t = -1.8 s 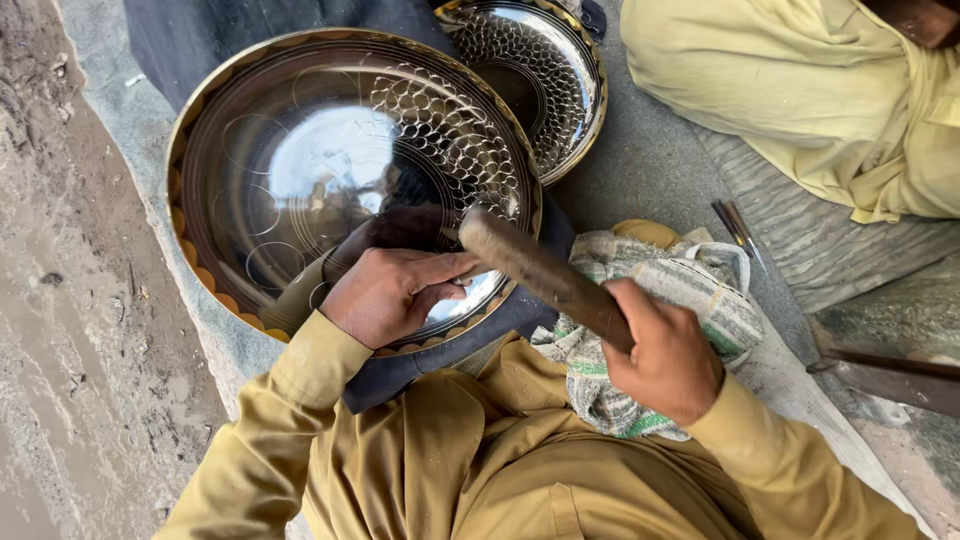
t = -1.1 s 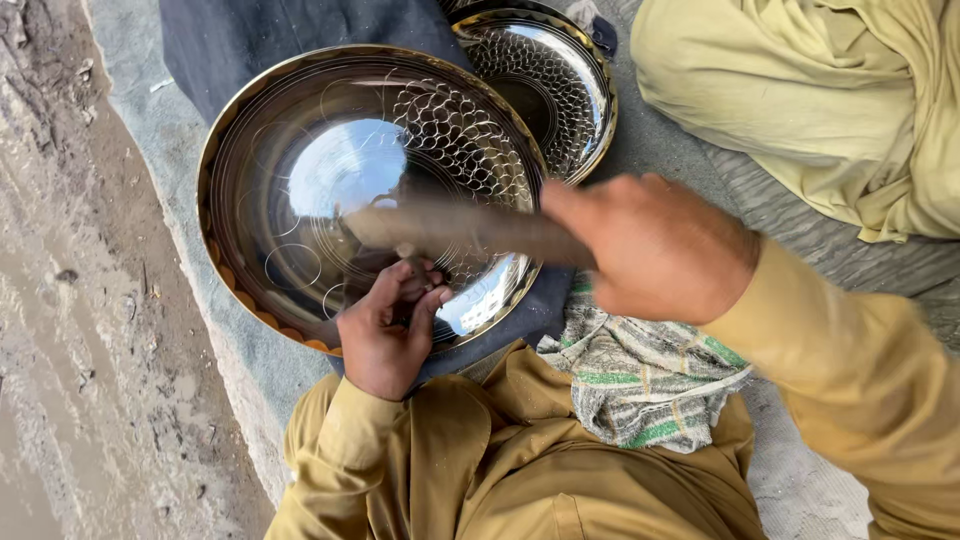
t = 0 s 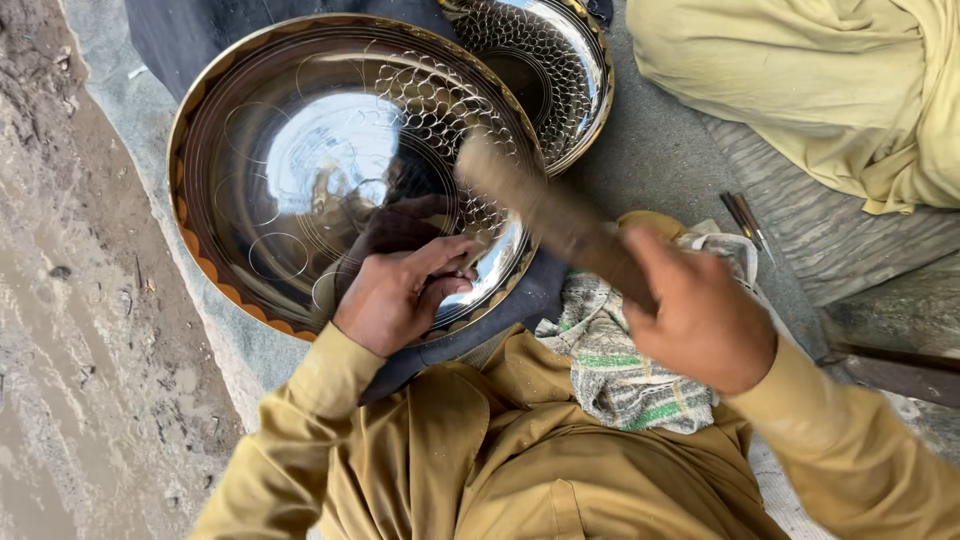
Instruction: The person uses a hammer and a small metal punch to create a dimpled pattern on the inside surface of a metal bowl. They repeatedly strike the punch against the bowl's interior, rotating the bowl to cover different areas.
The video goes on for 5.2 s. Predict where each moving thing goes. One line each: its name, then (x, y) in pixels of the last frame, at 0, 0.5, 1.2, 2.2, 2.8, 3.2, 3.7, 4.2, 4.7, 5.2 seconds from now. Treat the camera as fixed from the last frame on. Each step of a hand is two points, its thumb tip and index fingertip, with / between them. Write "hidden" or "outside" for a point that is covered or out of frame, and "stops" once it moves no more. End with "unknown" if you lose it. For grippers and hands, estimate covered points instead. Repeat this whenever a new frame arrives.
wooden stick mallet: (562, 225) (584, 306) (581, 200) (561, 251) (571, 318) (607, 274) (596, 293) (506, 243) (424, 223) (379, 160)
small metal punch: (466, 258) (504, 307) (458, 263) (454, 265) (493, 314) (481, 301) (480, 306) (436, 275) (366, 290) (359, 275)
large shiny metal bowl with gold rim: (357, 180) (360, 190) (363, 188) (357, 183) (354, 186) (366, 201) (359, 189) stops
left hand: (466, 285)/(472, 240) (477, 319)/(518, 294) (452, 295)/(458, 247) (450, 299)/(448, 247) (461, 329)/(498, 301) (460, 334)/(497, 292) (454, 328)/(488, 288) (424, 307)/(427, 260) (399, 303)/(358, 281) (393, 304)/(356, 268)
right hand: (630, 310)/(614, 251) (580, 356)/(595, 320) (605, 293)/(606, 253) (634, 285)/(600, 235) (589, 355)/(604, 314) (587, 339)/(615, 307) (583, 360)/(594, 324) (586, 270)/(564, 236) (513, 220)/(461, 189) (497, 213)/(446, 154)

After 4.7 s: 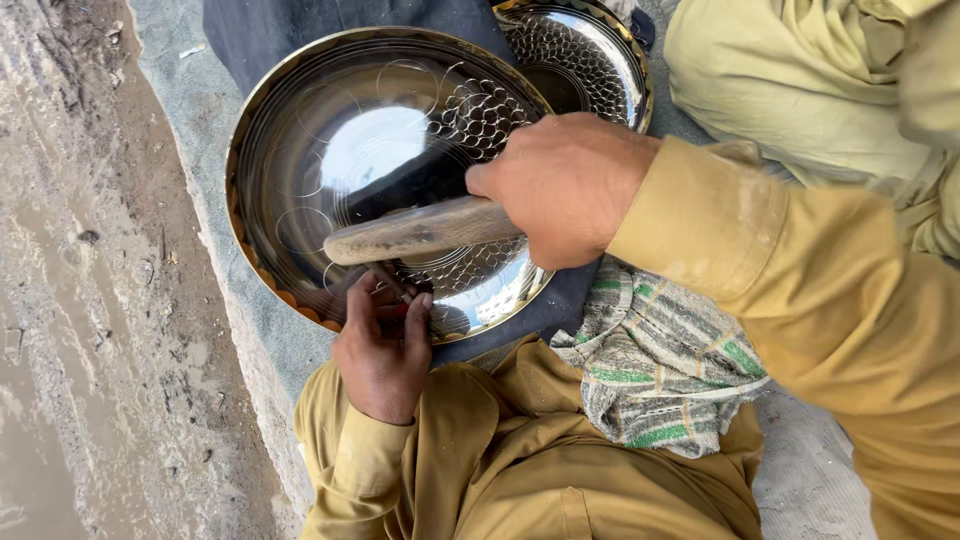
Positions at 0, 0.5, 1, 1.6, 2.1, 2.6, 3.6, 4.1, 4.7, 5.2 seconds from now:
wooden stick mallet: (458, 224) (420, 159) (461, 199) (466, 179) (502, 181) (579, 174) (597, 259) (527, 193) (549, 242) (562, 326)
small metal punch: (393, 283) (388, 269) (358, 288) (406, 269) (389, 288) (416, 281) (431, 267) (409, 273) (458, 268) (492, 308)
large shiny metal bowl with gold rim: (394, 185) (394, 181) (388, 190) (391, 187) (376, 193) (384, 190) (389, 194) (386, 182) (390, 191) (392, 193)
left hand: (424, 298)/(386, 274) (418, 299)/(386, 261) (405, 295)/(368, 274) (438, 287)/(410, 261) (434, 292)/(389, 271) (447, 290)/(410, 262) (459, 287)/(447, 250) (441, 288)/(397, 265) (462, 297)/(448, 251) (481, 322)/(508, 283)
right hand: (544, 227)/(495, 193) (529, 219)/(485, 158) (533, 217)/(486, 166) (566, 207)/(540, 174) (461, 202)/(453, 167) (567, 185)/(529, 155) (600, 326)/(619, 305) (546, 196)/(514, 172) (630, 266)/(601, 229) (599, 372)/(614, 332)

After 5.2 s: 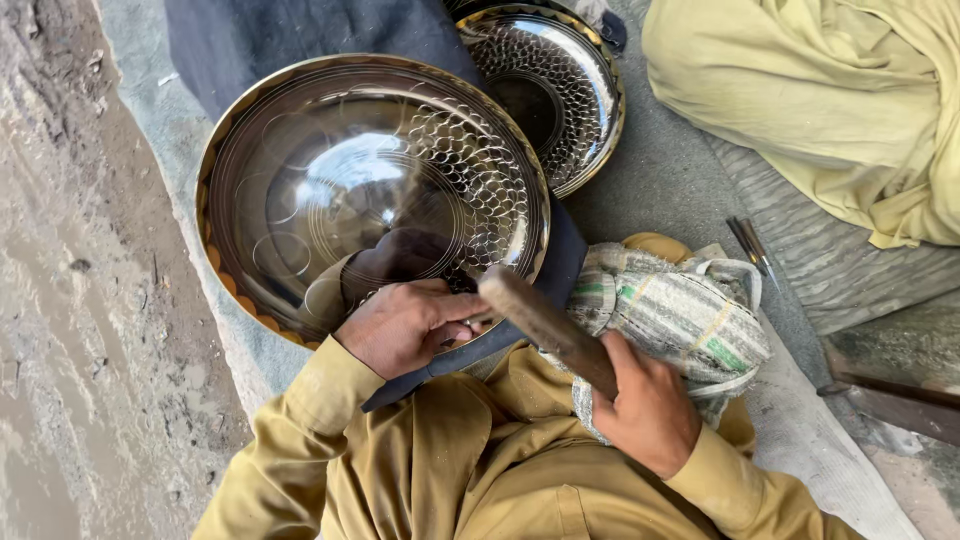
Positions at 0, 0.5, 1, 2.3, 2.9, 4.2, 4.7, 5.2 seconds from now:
wooden stick mallet: (552, 330) (486, 223) (463, 203) (458, 164) (510, 222) (511, 194) (507, 161) (498, 182)
small metal punch: (480, 316) (420, 271) (393, 279) (389, 286) (426, 274) (396, 284) (392, 290) (438, 261)
left hand: (469, 331)/(494, 291) (433, 309)/(419, 263) (431, 303)/(400, 270) (428, 291)/(389, 277) (443, 291)/(423, 252) (433, 294)/(396, 277) (431, 291)/(394, 282) (459, 294)/(440, 255)
right hand: (592, 374)/(605, 334) (576, 260)/(547, 219) (524, 207)/(480, 176) (481, 186)/(436, 140) (577, 224)/(543, 194) (527, 213)/(510, 194) (467, 211)/(457, 167) (598, 217)/(568, 175)

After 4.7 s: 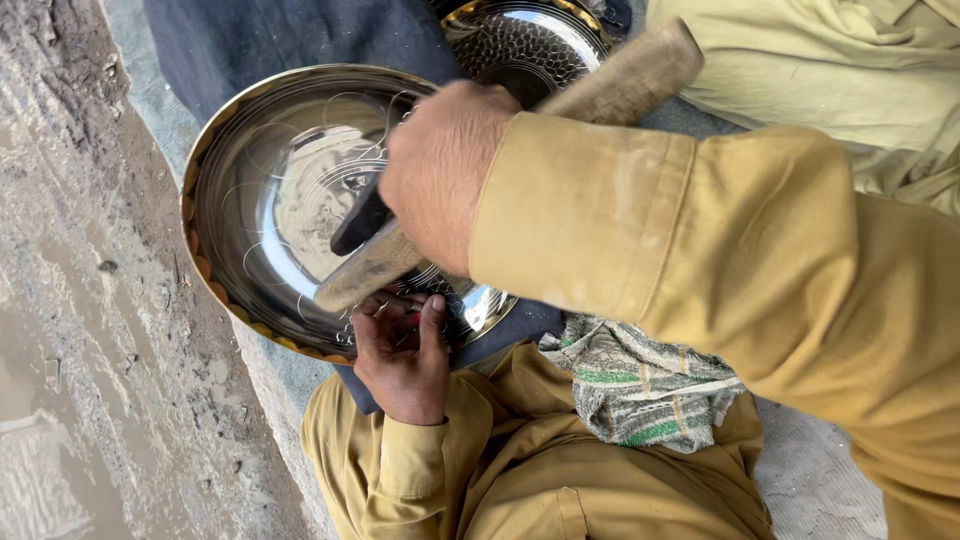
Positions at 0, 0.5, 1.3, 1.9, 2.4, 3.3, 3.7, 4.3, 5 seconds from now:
wooden stick mallet: (502, 170) (494, 189) (558, 212) (446, 178) (417, 155) (579, 289) (617, 425) hidden hidden
small metal punch: (393, 301) (439, 270) (399, 287) (383, 296) (389, 298) (475, 277) (398, 385) (466, 430) (466, 422)
large shiny metal bowl with gold rim: (355, 214) (360, 220) (358, 226) (350, 220) (353, 219) (356, 214) (361, 242) stops
left hand: (433, 300)/(395, 293) (461, 303)/(441, 264) (444, 307)/(401, 277) (430, 298)/(390, 295) (434, 300)/(387, 293) (487, 307)/(488, 258) (434, 400)/(399, 349) (473, 458)/(465, 388) (469, 453)/(471, 384)
right hand: (462, 223)/(451, 177) (600, 225)/(567, 180) (597, 295)/(616, 261) (424, 209)/(420, 190) (397, 213)/(396, 191) (646, 341)/(642, 299) (632, 463)/(651, 417) (493, 483)/(488, 463) (497, 482)/(488, 467)

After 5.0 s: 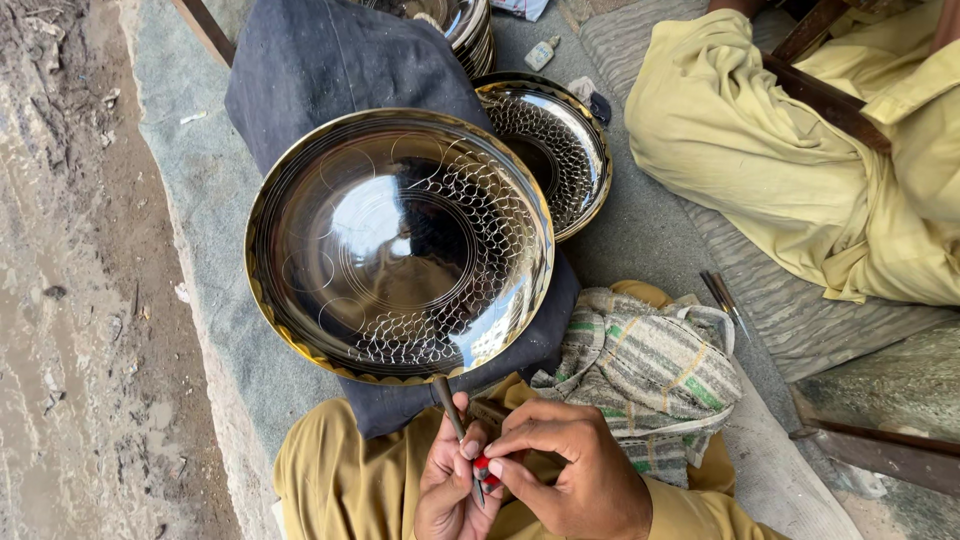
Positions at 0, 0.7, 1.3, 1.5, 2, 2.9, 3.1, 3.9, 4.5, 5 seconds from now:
small metal punch: (458, 432) (457, 435) (547, 435) (564, 484) (565, 491) (567, 502) (573, 491) (562, 493) (541, 493) (575, 482)
left hand: (461, 459)/(463, 399) (458, 461)/(462, 399) (517, 505)/(479, 423) (483, 496)/(446, 417) (484, 495)/(464, 414) (499, 486)/(471, 410) (495, 485)/(473, 408) (513, 485)/(484, 407) stops
right hand: (500, 471)/(492, 457) (497, 472)/(494, 458) (545, 443)/(517, 409) (557, 471)/(539, 462) (523, 492)/(532, 480) (536, 508)/(540, 493) (536, 488)/(543, 473) (558, 489)/(557, 469) (570, 489)/(557, 481) (559, 483)/(558, 463)

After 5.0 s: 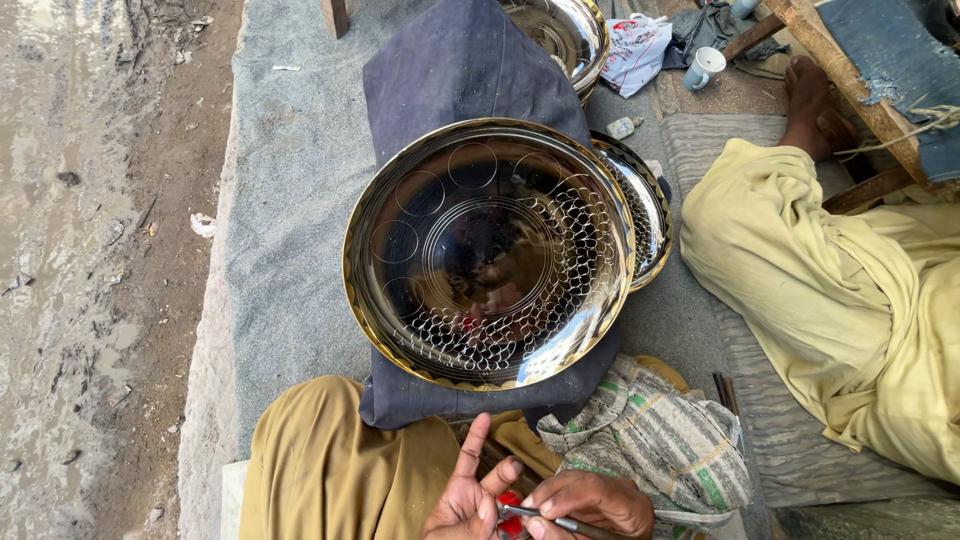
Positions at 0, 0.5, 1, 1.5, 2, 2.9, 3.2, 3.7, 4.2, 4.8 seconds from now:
wooden stick mallet: (507, 457) (507, 457) (507, 457) (507, 457) (507, 457) (479, 455) (588, 512) (622, 202) (613, 302) (611, 404)
small metal punch: (561, 522) (552, 529) (566, 523) (563, 529) (559, 528) (440, 310) (513, 307) (508, 301) (529, 304) (558, 362)
left hand: (489, 505)/(480, 420) (486, 501)/(481, 416) (487, 511)/(485, 418) (486, 499)/(482, 416) (483, 500)/(479, 417) (465, 352)/(450, 295) (520, 341)/(518, 285) (521, 335)/(512, 284) (525, 341)/(522, 299) (533, 376)/(569, 357)
right hand: (543, 518)/(550, 498) (532, 529)/(537, 517) (536, 514)/(547, 500) (533, 516)/(548, 505) (522, 521)/(538, 510) (502, 501)/(524, 498) outside (696, 294)/(716, 227) (698, 370)/(682, 325) (621, 453)/(644, 424)

